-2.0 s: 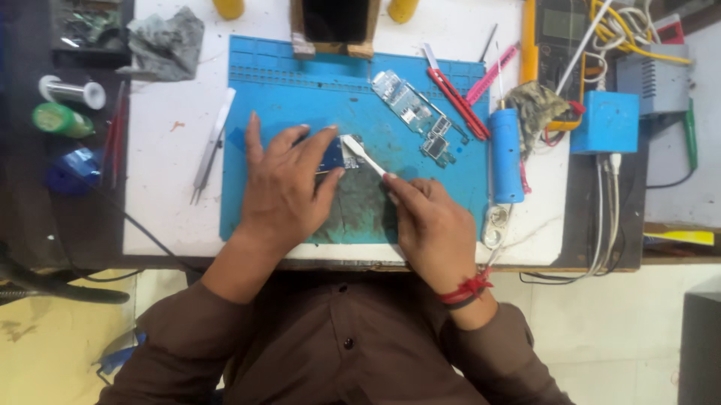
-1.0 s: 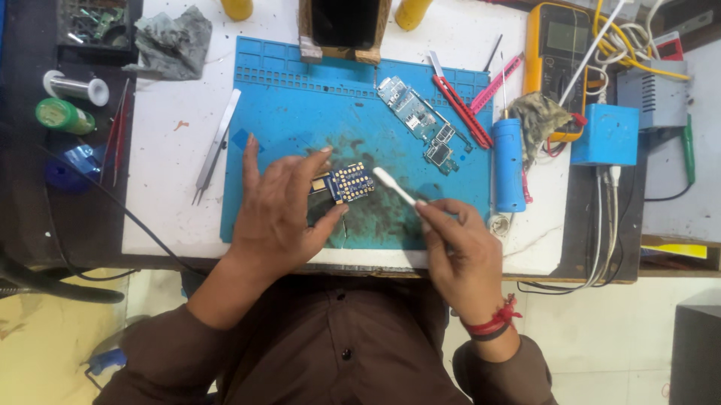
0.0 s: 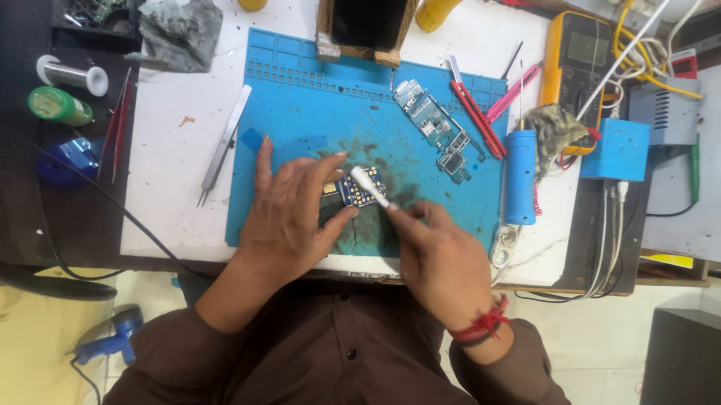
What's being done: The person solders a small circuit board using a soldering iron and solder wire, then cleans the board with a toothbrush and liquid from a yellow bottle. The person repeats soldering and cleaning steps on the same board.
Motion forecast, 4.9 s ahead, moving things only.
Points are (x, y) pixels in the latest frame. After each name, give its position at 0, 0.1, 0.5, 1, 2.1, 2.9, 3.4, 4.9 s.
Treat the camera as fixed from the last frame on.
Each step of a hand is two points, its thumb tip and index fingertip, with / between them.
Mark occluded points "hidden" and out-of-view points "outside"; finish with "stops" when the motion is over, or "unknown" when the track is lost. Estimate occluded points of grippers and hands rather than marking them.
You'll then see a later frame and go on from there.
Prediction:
small blue circuit board: (340, 189) (343, 187) (343, 189) (343, 183) (364, 188) stops
white and red toothbrush: (390, 207) (408, 217) (403, 206) (403, 217) (447, 223) (412, 236) (411, 239) (417, 223)
yellow squeeze bottle: (252, 3) (252, 3) (252, 3) (252, 3) (252, 3) (314, 135) (324, 143) (237, 5)
left hand: (354, 213)/(341, 152) (354, 213)/(341, 152) (355, 213)/(341, 152) (356, 211)/(343, 150) (344, 162)/(323, 104) (318, 152)/(319, 110) (324, 138)/(336, 128) (267, 17)/outside
right hand: (418, 235)/(402, 212) (418, 238)/(403, 213) (414, 236)/(401, 215) (419, 237)/(406, 216) (451, 236)/(455, 218) (420, 249)/(400, 227) (415, 252)/(394, 232) (418, 249)/(408, 221)

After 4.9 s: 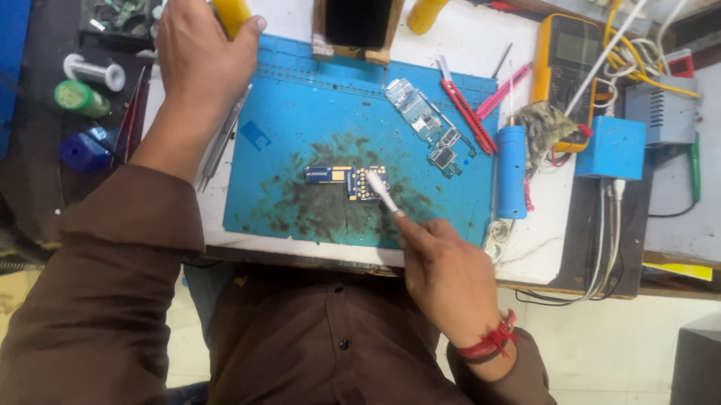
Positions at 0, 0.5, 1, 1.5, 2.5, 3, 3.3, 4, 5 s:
small blue circuit board: (347, 179) (338, 181) (349, 183) (379, 185) (392, 186) (392, 187) (393, 189) (335, 167) (332, 168)
white and red toothbrush: (400, 216) (370, 227) (359, 210) (363, 215) (417, 218) (451, 208) (437, 240) (396, 193) (395, 186)
yellow squeeze bottle: (231, 13) (231, 37) stops
left hand: (259, 24)/(221, 6) (328, 198)/(306, 138) (316, 191)/(310, 148) (303, 193)/(303, 146) (389, 213)/(387, 149) (389, 210)/(389, 151) (389, 211)/(393, 152) (342, 192)/(330, 134) (343, 195)/(330, 135)
right hand: (400, 241)/(391, 214) (386, 250)/(369, 222) (372, 238)/(363, 209) (362, 237)/(351, 207) (433, 233)/(426, 217) (452, 232)/(444, 215) (458, 244)/(449, 227) (404, 217)/(397, 197) (397, 208)/(388, 192)

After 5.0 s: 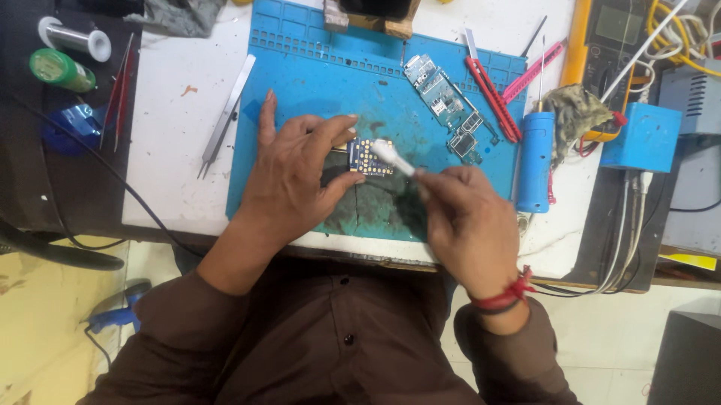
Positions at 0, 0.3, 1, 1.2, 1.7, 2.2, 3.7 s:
white and red toothbrush: (419, 175) (395, 187) (403, 187) (403, 186) (431, 178) (427, 171) (417, 158)
right hand: (420, 199)/(412, 182) (411, 199)/(401, 182) (411, 193)/(404, 179) (415, 193)/(409, 181) (435, 192)/(425, 177) (438, 198)/(427, 183) (429, 176)/(407, 163)

